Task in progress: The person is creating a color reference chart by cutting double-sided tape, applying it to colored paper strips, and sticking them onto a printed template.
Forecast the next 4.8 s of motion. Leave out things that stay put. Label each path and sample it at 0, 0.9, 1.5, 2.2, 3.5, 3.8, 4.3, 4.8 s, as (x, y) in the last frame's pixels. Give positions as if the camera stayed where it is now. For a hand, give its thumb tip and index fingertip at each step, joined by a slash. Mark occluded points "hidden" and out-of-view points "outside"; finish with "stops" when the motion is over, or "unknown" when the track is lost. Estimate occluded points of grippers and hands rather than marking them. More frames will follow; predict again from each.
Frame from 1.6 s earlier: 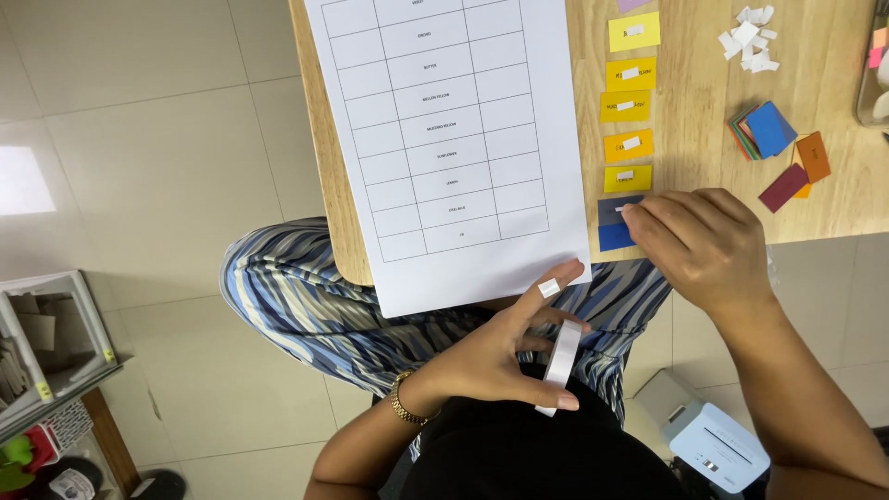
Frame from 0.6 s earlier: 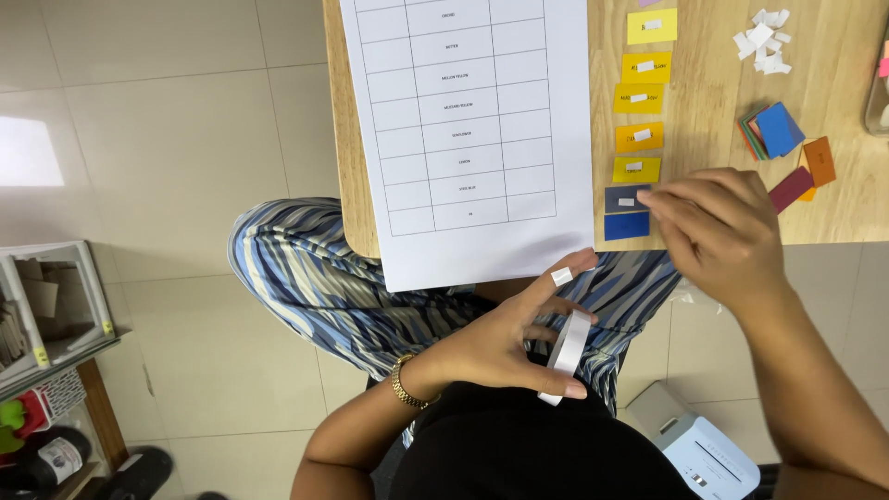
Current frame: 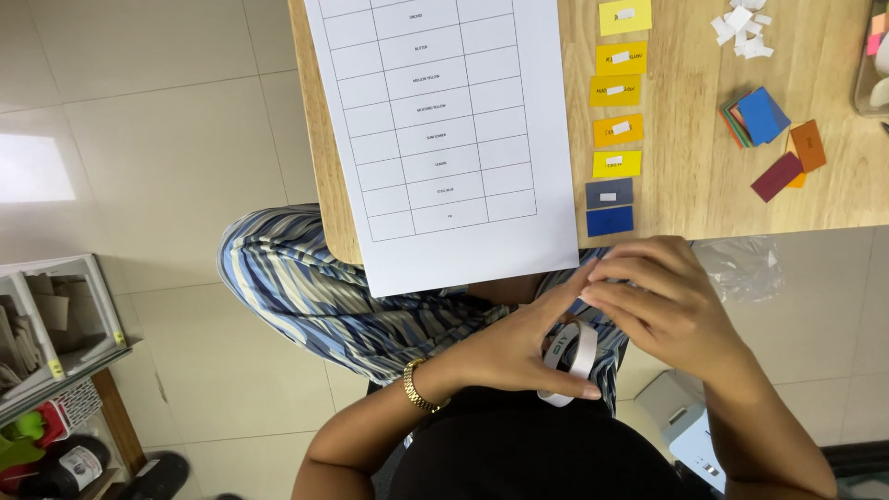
roll of white double-sided tape: (568, 362) (589, 338) (594, 341) (695, 228) (833, 163) (832, 172) (806, 170) (806, 170)
small white piece of tape: (583, 296) (607, 230) (612, 224) hidden (604, 222) stops
left hand: (596, 392)/(592, 258) (622, 359)/(596, 231) (625, 361)/(599, 235) (728, 283)/(704, 116) outside (396, 329)/(363, 306) (437, 138)/(375, 47) (434, 139)/(391, 58)
right hand: (589, 302)/(591, 290) (609, 220)/(612, 219) (617, 239)/(602, 223) (662, 293)/(670, 261) (797, 200)/(804, 172) (774, 178)/(791, 160) outside outside

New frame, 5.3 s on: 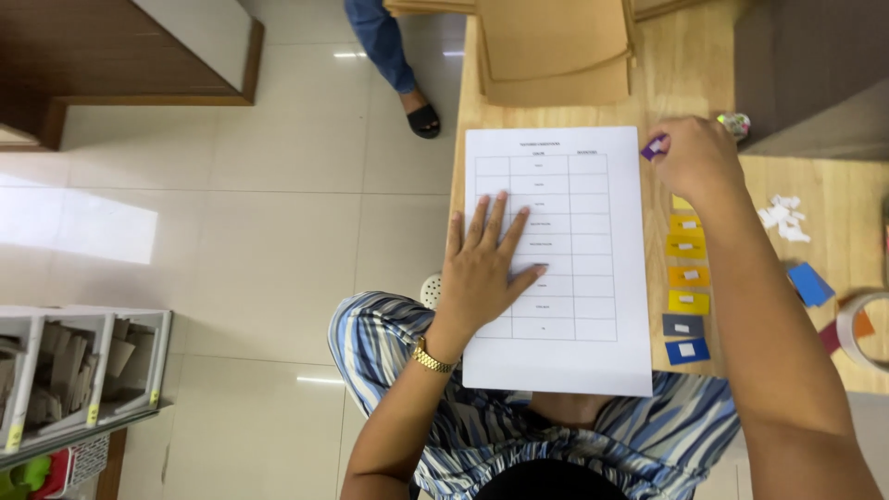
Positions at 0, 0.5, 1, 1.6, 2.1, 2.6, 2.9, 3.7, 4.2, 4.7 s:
dark purple paper strip: (654, 146) (656, 145) (653, 149) (649, 175) (640, 185) (638, 182) (632, 187) (637, 172) (633, 175) (624, 181)
white tape backing scrap: (654, 146) hidden hidden hidden hidden hidden hidden (637, 173) hidden hidden
left hand: (546, 268)/(527, 208) (545, 270)/(525, 213) (542, 273)/(523, 216) (607, 204)/(595, 163) (626, 184)/(635, 181) (631, 189)/(636, 178) (627, 194)/(628, 181) (624, 192)/(626, 170) (618, 192)/(623, 167) (614, 189)/(612, 154)
right hand: (658, 155)/(647, 145) (650, 156)/(645, 133) (651, 154)/(637, 137) (636, 183)/(646, 159) (645, 192)/(649, 168) (644, 185)/(648, 177) (640, 190)/(646, 183) (637, 173)/(642, 162) (633, 175)/(635, 174) (631, 178)/(634, 167)

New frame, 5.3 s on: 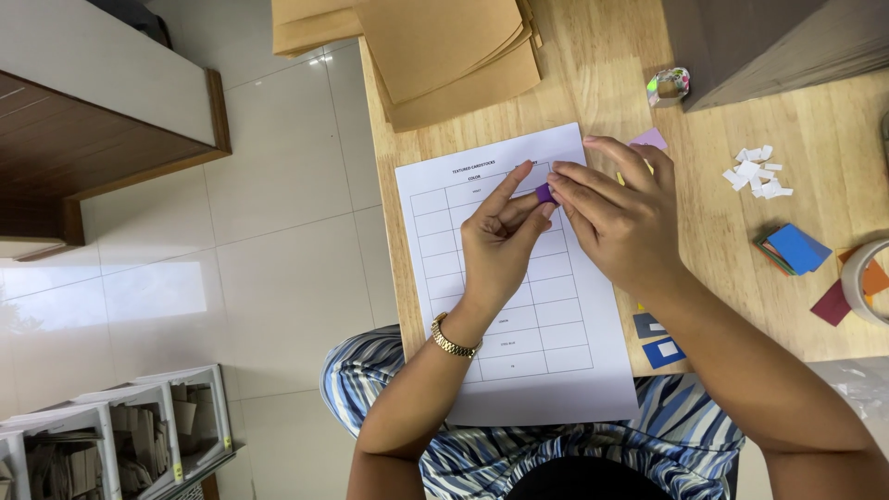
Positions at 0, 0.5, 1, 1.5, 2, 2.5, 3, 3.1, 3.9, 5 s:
dark purple paper strip: (547, 193) (553, 190) (558, 185) (561, 190) (567, 190) (551, 186) (426, 215) (457, 216) (615, 137) (436, 199)
white tape backing scrap: (551, 187) (556, 187) (562, 187) (569, 186) (575, 185) (762, 184) hidden hidden hidden hidden
left hand: (553, 208)/(531, 163) (554, 207)/(530, 161) (555, 213)/(535, 166) (553, 211)/(537, 164) (552, 211)/(536, 165) (529, 204)/(517, 167) (405, 220)/(408, 208) (436, 224)/(430, 215) (417, 220)/(400, 191) (432, 226)/(415, 202)
right hand: (555, 184)/(549, 179) (562, 183)/(554, 175) (559, 183)/(562, 188) (572, 184)/(575, 192) (585, 185)/(587, 192) (760, 175)/(747, 163) (721, 159)/(709, 151) (607, 202)/(603, 188) (601, 156)/(597, 125) (446, 207)/(434, 202)

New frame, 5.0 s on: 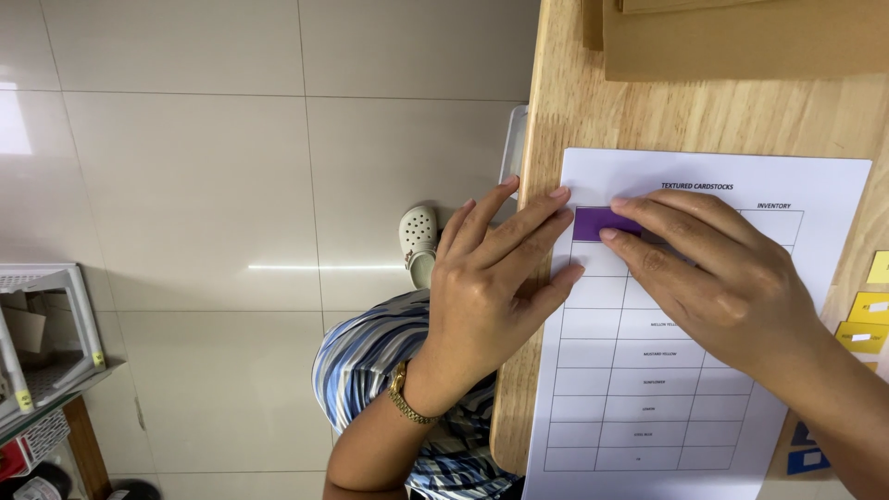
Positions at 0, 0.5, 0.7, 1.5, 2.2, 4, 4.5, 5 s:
dark purple paper strip: (606, 224) (605, 223) (606, 222) (602, 218) (608, 216) (572, 197) stops
lilac paper strip: outside outside outside outside outside outside outside (876, 217)
left hand: (579, 261)/(566, 217) (576, 259)/(585, 230) (577, 258)/(583, 229) (574, 253)/(579, 225) (577, 262)/(578, 235) (629, 310)/(589, 215) (633, 303)/(598, 214) (621, 297)/(586, 216)
right hand: (617, 241)/(607, 232) (617, 240)/(605, 228) (620, 238)/(603, 227) (628, 241)/(619, 228) (659, 236)/(647, 207) (865, 407)/outside outside outside

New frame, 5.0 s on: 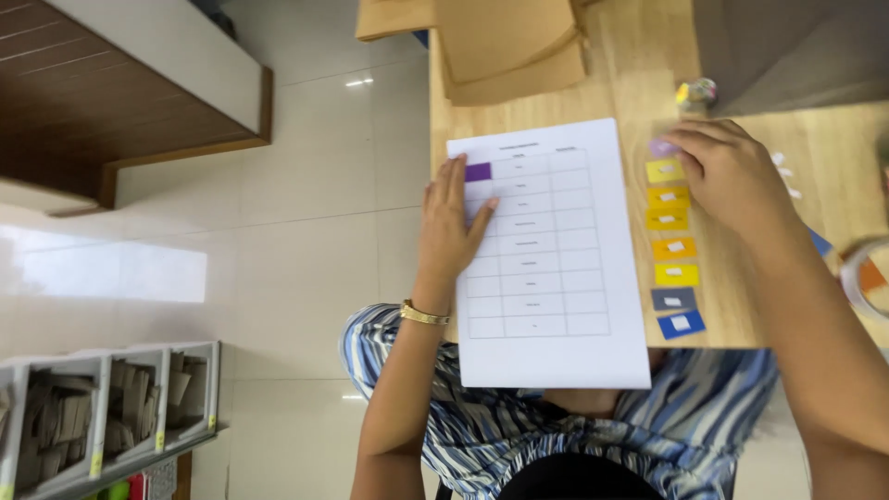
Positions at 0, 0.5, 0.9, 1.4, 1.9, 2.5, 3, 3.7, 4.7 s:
lilac paper strip: (664, 146) (691, 140) (697, 139) (694, 134) (561, 173) (614, 125) (602, 126) stops
left hand: (492, 199)/(462, 158) (489, 200)/(458, 157) (489, 200)/(458, 157) (489, 197)/(462, 157) (561, 189)/(563, 171) (608, 142)/(616, 138) (601, 141)/(606, 137) stops
right hand: (685, 153)/(668, 133) (692, 146)/(690, 135) (698, 148)/(706, 137) (697, 139)/(700, 134) (585, 169)/(582, 163) (625, 129)/(629, 119) (612, 125)/(614, 118) (610, 126)/(609, 119) (613, 125)/(602, 123)

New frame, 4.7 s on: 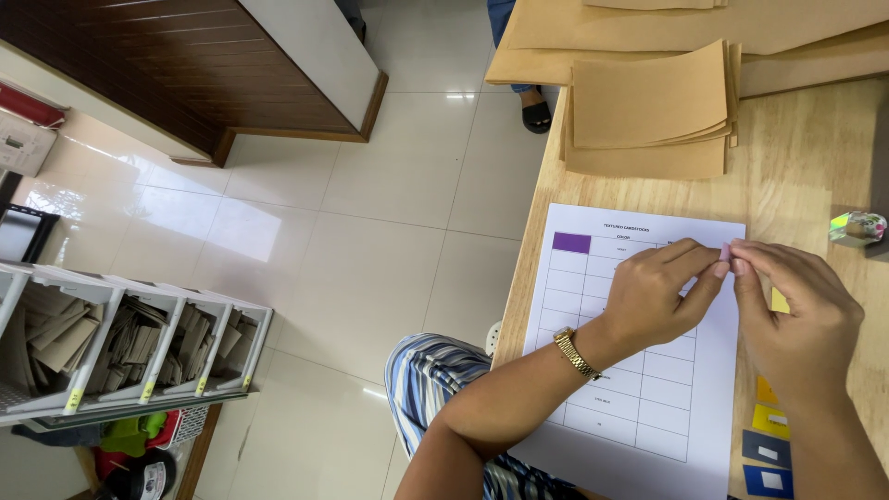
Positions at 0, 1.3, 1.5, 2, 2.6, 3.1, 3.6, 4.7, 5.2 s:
left hand: (719, 262)/(724, 261) (719, 265)/(721, 267) (715, 261)/(718, 270) (711, 256)/(718, 263) (713, 258)/(712, 268) (714, 261)/(715, 268) (715, 259)/(712, 270) (694, 261)/(708, 269) (708, 270)/(712, 272)
right hand: (743, 254)/(732, 248) (745, 252)/(737, 259) (753, 254)/(741, 253) (722, 264)/(737, 246) (740, 253)/(733, 247) (737, 258)/(735, 251) (740, 254)/(727, 251) (722, 266)/(730, 255) (726, 265)/(728, 263)

